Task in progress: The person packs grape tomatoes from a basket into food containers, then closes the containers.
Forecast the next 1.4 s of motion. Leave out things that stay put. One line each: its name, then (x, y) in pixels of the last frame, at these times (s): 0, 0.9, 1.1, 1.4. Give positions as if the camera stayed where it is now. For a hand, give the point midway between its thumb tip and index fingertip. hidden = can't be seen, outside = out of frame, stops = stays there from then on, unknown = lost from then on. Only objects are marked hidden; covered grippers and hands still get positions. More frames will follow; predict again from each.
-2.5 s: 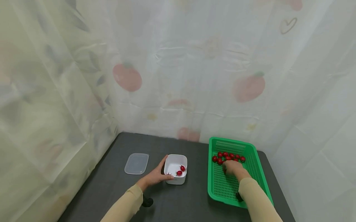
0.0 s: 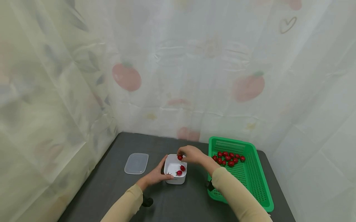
red grape tomato: (180, 157) (175, 164) (174, 168) (170, 166)
right hand: (175, 159) (170, 165) (171, 166) (173, 163)

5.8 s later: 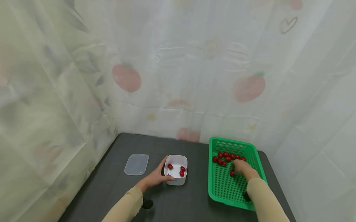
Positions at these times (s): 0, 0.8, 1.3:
red grape tomato: hidden (231, 172) (228, 163)

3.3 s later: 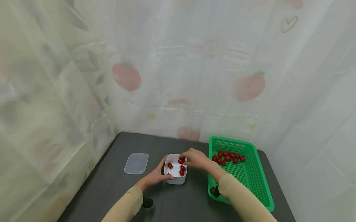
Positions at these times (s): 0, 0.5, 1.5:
red grape tomato: (181, 161) (177, 164) (175, 176)
right hand: (177, 163) (173, 165) (184, 159)

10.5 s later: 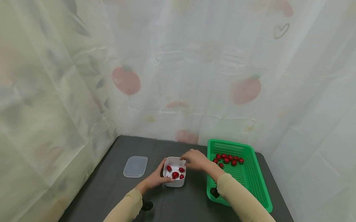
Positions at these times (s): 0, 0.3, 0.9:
right hand: (179, 163) (189, 160) (211, 156)

